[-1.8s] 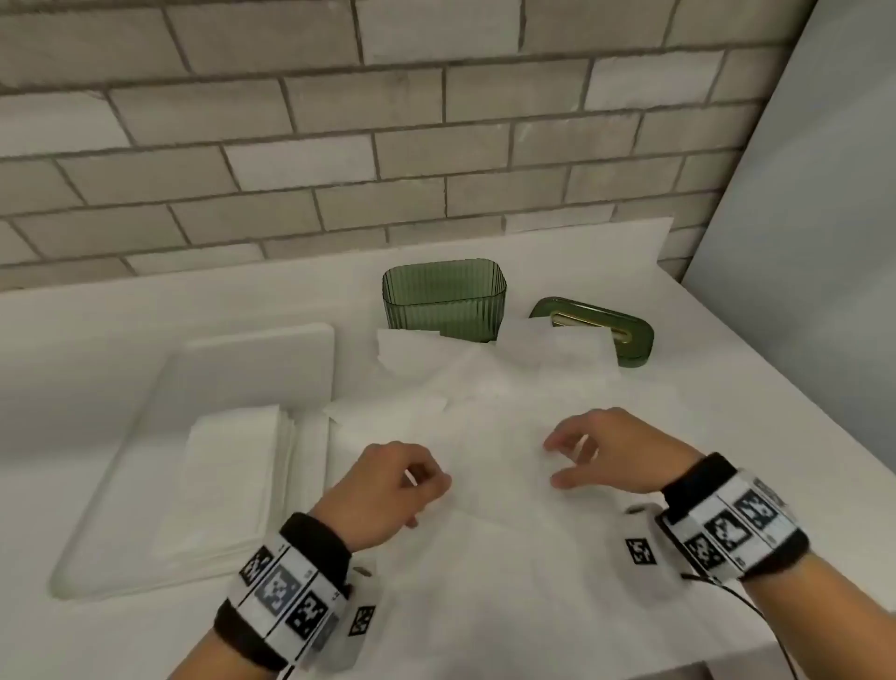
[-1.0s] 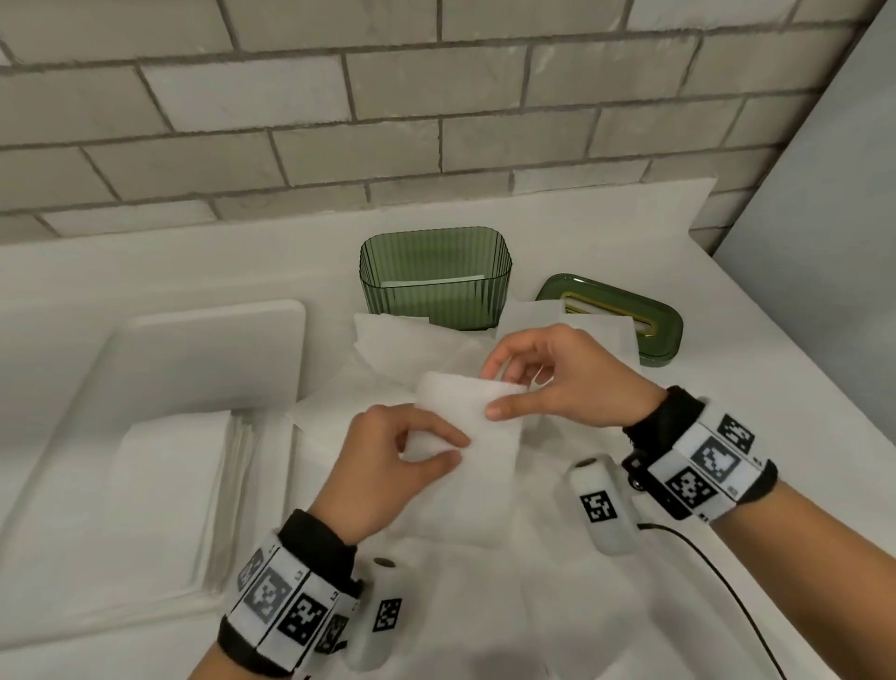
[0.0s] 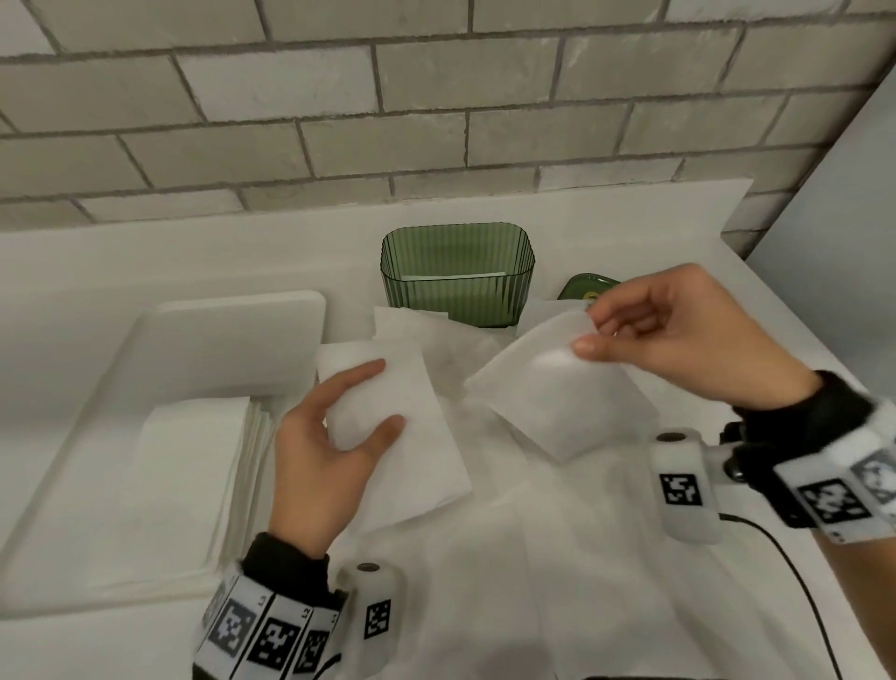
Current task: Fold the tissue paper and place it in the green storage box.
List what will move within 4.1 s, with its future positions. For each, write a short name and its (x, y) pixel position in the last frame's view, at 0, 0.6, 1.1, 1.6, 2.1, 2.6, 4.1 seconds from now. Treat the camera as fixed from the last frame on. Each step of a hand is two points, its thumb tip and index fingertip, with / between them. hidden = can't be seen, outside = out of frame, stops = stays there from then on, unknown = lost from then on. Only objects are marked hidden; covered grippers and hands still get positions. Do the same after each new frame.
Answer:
white tissue sheets: (399, 435) (454, 420) (400, 441) (388, 411) (471, 450) (388, 445) (450, 285)
left hand: (403, 418)/(385, 366) (433, 402)/(437, 369) (374, 414)/(333, 341) (390, 419)/(347, 339) (435, 408)/(445, 371) (376, 419)/(305, 337) (374, 410)/(441, 389)
right hand: (568, 351)/(581, 339) (505, 362)/(507, 358) (494, 472)/(486, 459) (540, 511)/(533, 493) (478, 389)/(466, 327) (500, 421)/(498, 393) (467, 257)/(475, 243)

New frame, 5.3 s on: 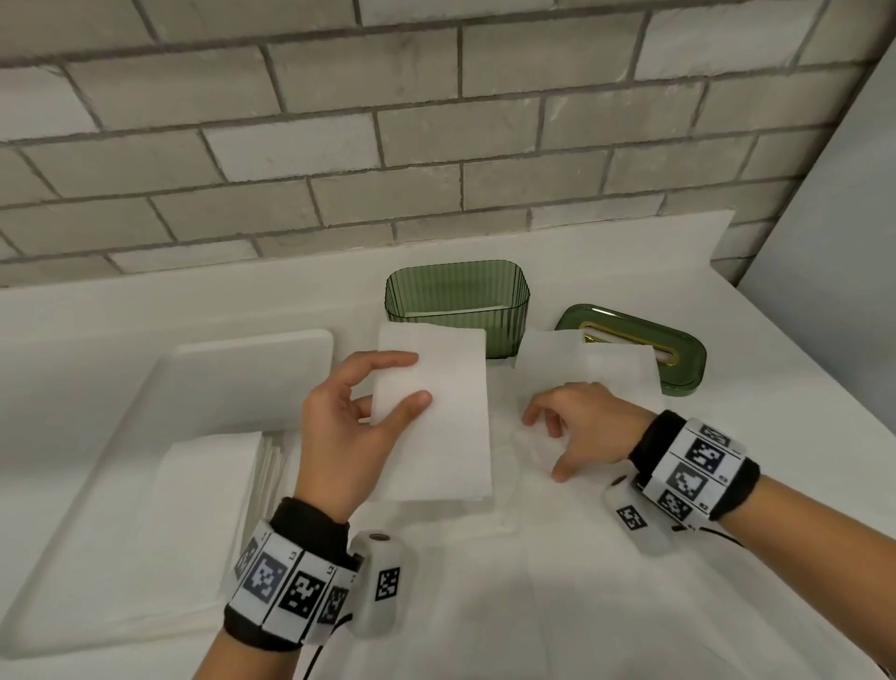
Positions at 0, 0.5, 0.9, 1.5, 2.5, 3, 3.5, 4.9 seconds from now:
white tissue sheets: (437, 411) (419, 408) (412, 419) (429, 432) (399, 434) (376, 440) (360, 434) (470, 423)
left hand: (427, 395)/(413, 360) (401, 394)/(394, 342) (396, 401)/(385, 350) (413, 413)/(408, 363) (388, 414)/(356, 366) (361, 410)/(350, 371) (359, 410)/(346, 370) (450, 384)/(410, 320)
right hand: (548, 478)/(526, 426) (544, 447)/(533, 424) (540, 454)/(538, 440) (540, 455)/(537, 440) (498, 391)/(495, 364) (500, 393)/(493, 353) (478, 370)/(474, 357) (448, 362)/(439, 324)

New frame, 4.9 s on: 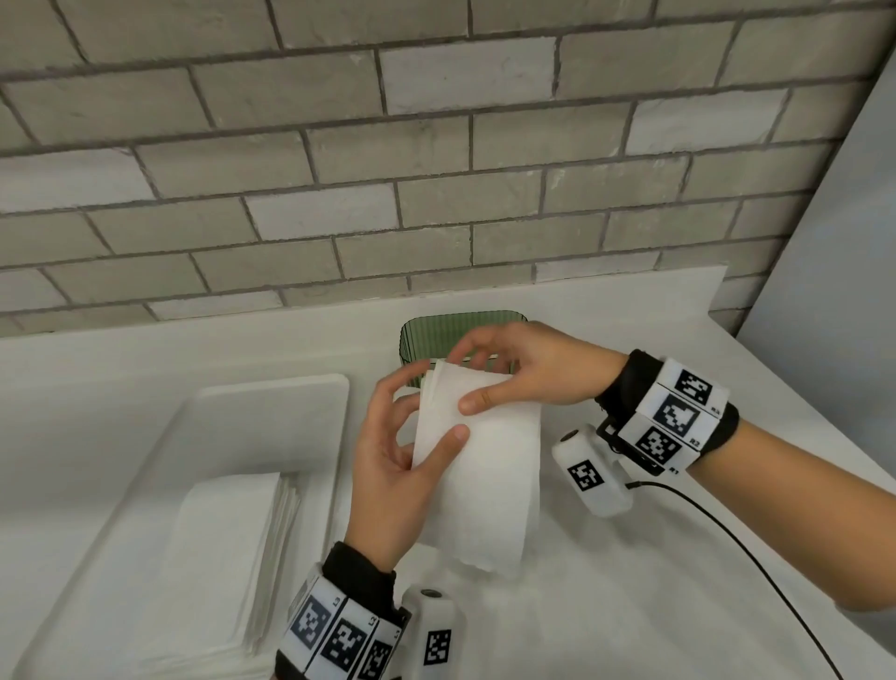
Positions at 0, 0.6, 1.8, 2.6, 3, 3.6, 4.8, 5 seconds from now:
white tissue sheets: (483, 463) (458, 426) (463, 313) (487, 362) stops
white tissue sheets: hidden hidden hidden hidden (474, 507) (463, 504) (476, 480) (483, 464)
left hand: (462, 428)/(426, 369) (414, 417)/(425, 399) (406, 460)/(397, 435) (423, 474)/(417, 442) (482, 539)/(484, 492) (467, 476)/(448, 470) (456, 449)/(455, 414) (435, 454)/(433, 434)
right hand: (460, 407)/(452, 371) (503, 375)/(491, 377) (483, 304)/(499, 306) (471, 376)/(483, 375) (567, 528)/(542, 495) (577, 513)/(573, 496) (483, 500)/(505, 448) (521, 471)/(528, 449)

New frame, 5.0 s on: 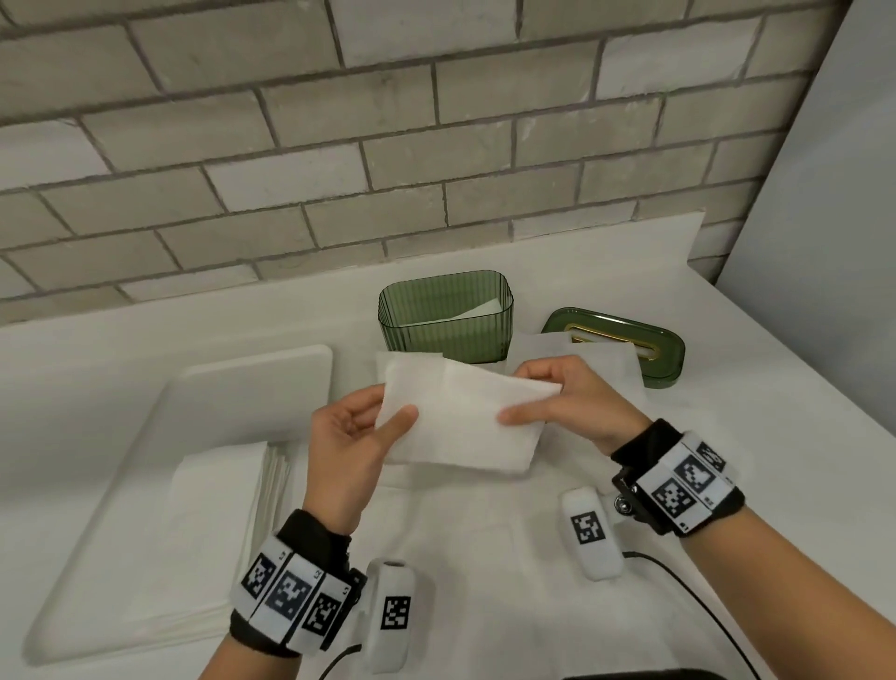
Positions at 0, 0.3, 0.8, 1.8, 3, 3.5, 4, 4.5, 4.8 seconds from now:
white tissue sheets: (462, 416) (467, 425) (468, 415) (449, 303) (450, 323) stops
white tissue sheets: hidden hidden hidden hidden hidden (574, 404) (526, 379) (438, 429) (453, 442)
left hand: (413, 409)/(411, 391) (431, 436)/(432, 413) (441, 434)/(446, 422) (395, 469)/(386, 440) (452, 446)/(457, 443) (503, 484)/(495, 456) (528, 407)/(507, 378) (432, 407)/(394, 363) (441, 418)/(432, 369)
right hand: (499, 421)/(505, 400) (507, 415)/(512, 393) (506, 422)/(498, 398) (484, 298)/(480, 282) (548, 378)/(545, 373) (583, 425)/(570, 388) (524, 369)/(523, 355) (610, 517)/(575, 466) (587, 466)/(590, 456)

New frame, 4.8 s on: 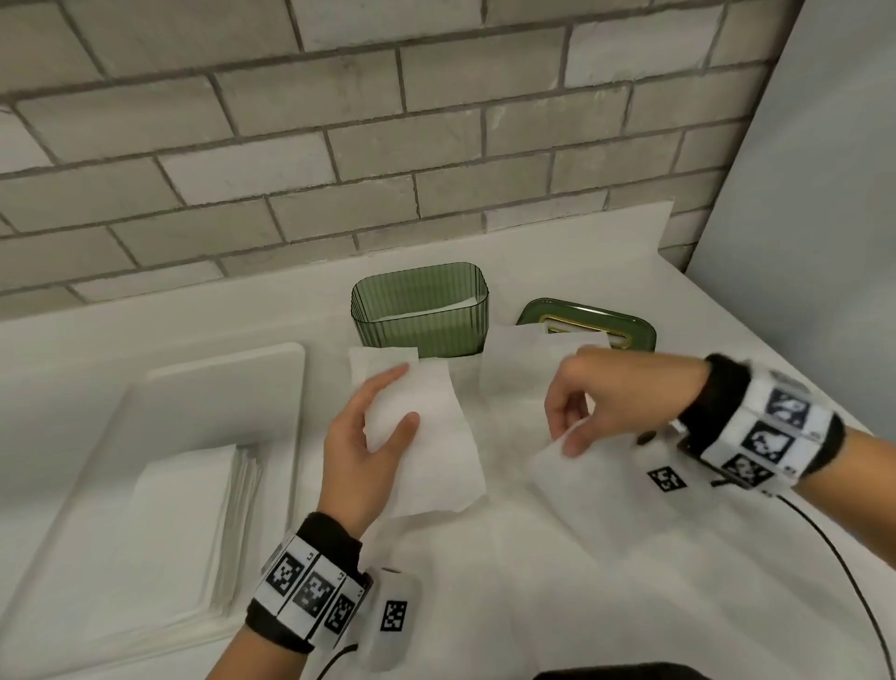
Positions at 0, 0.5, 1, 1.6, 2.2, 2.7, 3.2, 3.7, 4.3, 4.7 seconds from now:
white tissue sheets: (427, 437) (462, 429) (421, 439) (358, 473) (374, 442) (401, 450) (317, 464) (323, 483) (316, 474) (356, 406)
left hand: (414, 414)/(404, 365) (381, 361)/(446, 358) (413, 419)/(345, 339) (347, 453)/(333, 419) (373, 436)/(354, 387) (342, 404)/(370, 377) (297, 445)/(282, 416) (324, 457)/(269, 402) (305, 469)/(287, 422) (248, 399)/(317, 362)
right hand: (561, 456)/(563, 446) (456, 359)/(454, 343) (445, 358)/(449, 349) (489, 462)/(493, 440) (467, 421)/(463, 396) (421, 378)/(430, 366) (470, 427)/(479, 397) (461, 464)/(464, 425) (417, 377)/(424, 359) (377, 381)/(374, 383)

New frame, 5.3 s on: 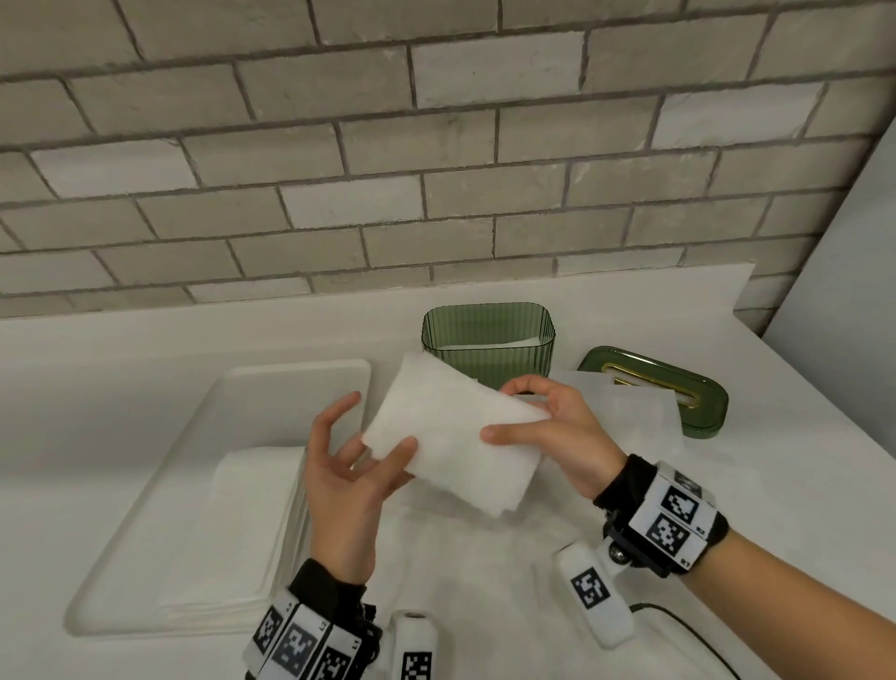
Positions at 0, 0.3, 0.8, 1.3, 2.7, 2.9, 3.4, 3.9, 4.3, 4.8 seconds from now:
white tissue sheets: (455, 432) (480, 431) (472, 439) (485, 300) (496, 350) stops
white tissue sheets: hidden hidden hidden hidden (553, 456) (501, 501) (467, 522) (478, 499) (492, 456) (395, 484)
left hand: (412, 446)/(369, 397) (447, 458)/(446, 426) (450, 447)/(446, 434) (386, 439)/(384, 425) (456, 501)/(426, 427) (499, 517)/(484, 478) (456, 510)/(430, 474) (486, 511)/(467, 440) (413, 433)/(458, 408) (386, 494)/(321, 421)
right hand: (483, 436)/(498, 397) (504, 420)/(514, 406) (509, 435)/(505, 414) (518, 302)/(528, 279) (540, 431)/(536, 441) (497, 481)/(496, 487) (576, 516)/(545, 455) (556, 469)/(546, 461) (502, 412)/(503, 401) (496, 560)/(485, 514)

